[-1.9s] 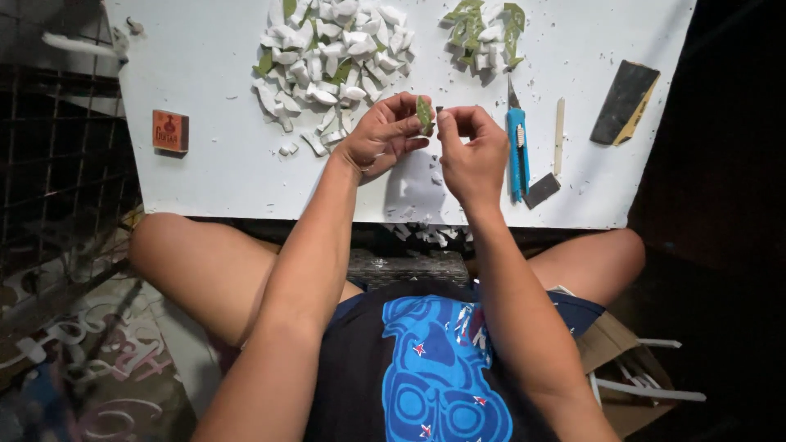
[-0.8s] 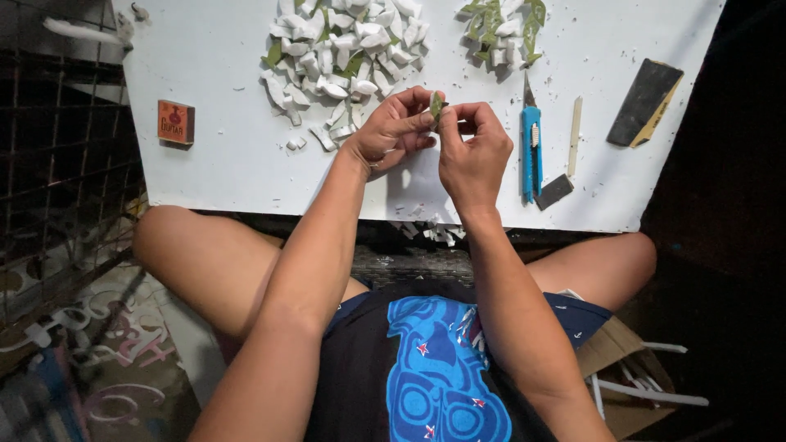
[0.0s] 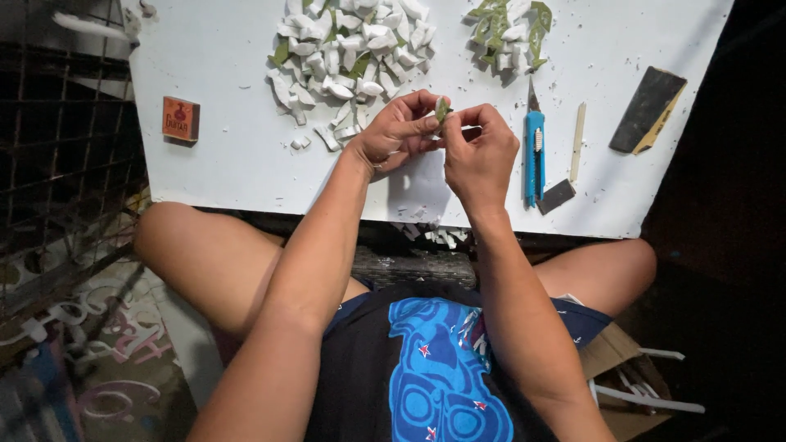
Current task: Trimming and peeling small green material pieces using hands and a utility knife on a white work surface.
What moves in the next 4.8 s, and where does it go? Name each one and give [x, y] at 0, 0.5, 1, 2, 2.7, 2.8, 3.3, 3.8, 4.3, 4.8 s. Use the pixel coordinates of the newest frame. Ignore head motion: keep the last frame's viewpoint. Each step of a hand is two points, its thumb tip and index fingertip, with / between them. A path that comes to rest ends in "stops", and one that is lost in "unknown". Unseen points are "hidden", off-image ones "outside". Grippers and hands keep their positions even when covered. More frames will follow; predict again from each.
long wooden sanding stick: hidden hidden hidden [452, 117] hidden hidden hidden [468, 233] [467, 210] [467, 233]

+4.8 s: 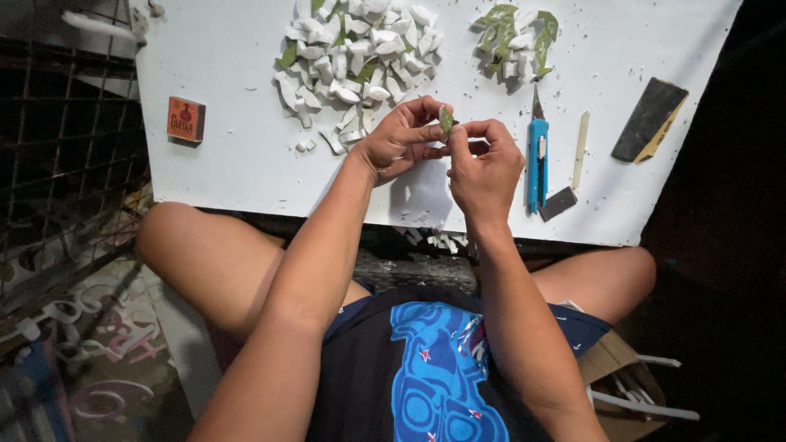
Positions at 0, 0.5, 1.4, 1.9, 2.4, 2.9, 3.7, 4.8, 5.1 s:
blue utility knife: [538, 157] [538, 157] [538, 157] [538, 157] [538, 157] [538, 157] [544, 203] [486, 201] [487, 202]
long wooden sanding stick: [470, 239] [465, 198] [455, 120] [472, 158] [488, 195] [503, 229] hidden hidden hidden
left hand: [445, 128]/[446, 116] [444, 129]/[445, 117] [441, 126]/[446, 115] [444, 127]/[448, 115] [445, 127]/[448, 115] [442, 121]/[452, 108] stops
right hand: [461, 130]/[455, 137] [458, 127]/[455, 136] [461, 126]/[453, 130] [458, 123]/[452, 130] [456, 125]/[454, 132] [499, 135]/[494, 137] [501, 194]/[538, 145] [454, 198]/[469, 151] [459, 201]/[476, 151]

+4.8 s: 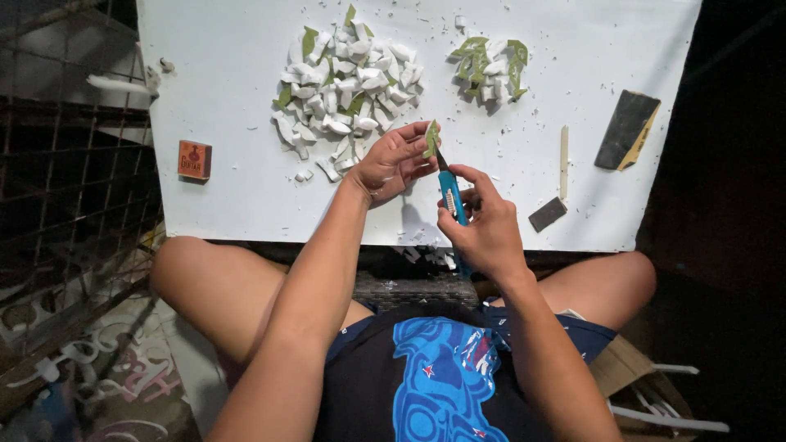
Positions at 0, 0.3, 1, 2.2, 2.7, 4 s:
blue utility knife: [453, 203] [456, 204] [448, 204] [461, 200] [495, 184] [504, 147]
right hand: [442, 213]/[450, 168] [447, 216]/[457, 168] [439, 215]/[448, 169] [450, 209]/[465, 162] [489, 176]/[517, 145] [446, 192]/[456, 198]

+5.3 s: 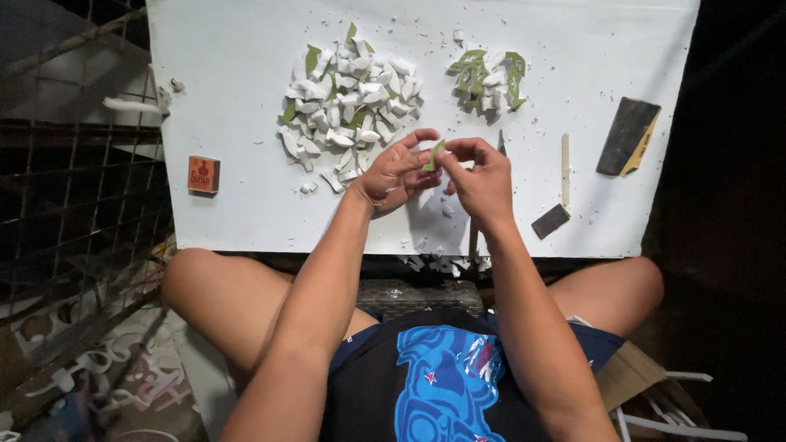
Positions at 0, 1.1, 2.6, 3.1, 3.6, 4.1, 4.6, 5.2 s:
green-topped leaf-shaped foam piece: [434, 155] [439, 134] stops
blue utility knife: [501, 145] [479, 192] [443, 193] [442, 193] [441, 192] [458, 181] [452, 187] [448, 188]
right hand: [437, 155]/[447, 149] [467, 193]/[478, 179] [439, 191]/[442, 155] [438, 191]/[441, 159] [438, 192]/[441, 157] [453, 177]/[464, 142] [445, 180]/[446, 159] [442, 181]/[446, 158]

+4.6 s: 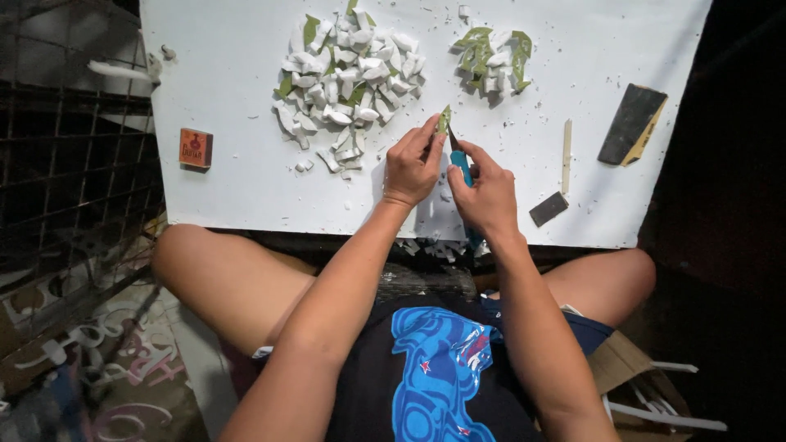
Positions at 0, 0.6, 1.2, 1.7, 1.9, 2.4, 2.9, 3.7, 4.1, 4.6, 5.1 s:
blue utility knife: [463, 178] [460, 180] [504, 167] [514, 139] stops
long wooden sanding stick: hidden hidden hidden hidden hidden hidden hidden [508, 230] [494, 232] [481, 211] [478, 209]
right hand: [454, 168]/[455, 145] [451, 169]/[456, 144] [494, 148]/[504, 137] [456, 128]/[459, 127] [455, 126]/[460, 128] [454, 128]/[454, 124] [453, 132]/[457, 124] [498, 177]/[506, 157] [489, 192]/[513, 165] [481, 152]/[486, 150] [468, 133]/[465, 139]

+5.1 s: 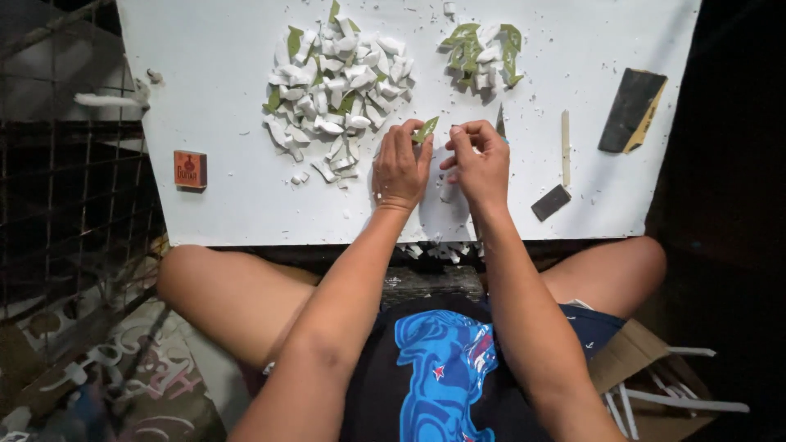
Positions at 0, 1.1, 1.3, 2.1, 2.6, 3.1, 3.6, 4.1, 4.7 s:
right hand: [455, 129]/[454, 135] [439, 132]/[435, 135] [438, 132]/[434, 136] [436, 132]/[431, 136] stops

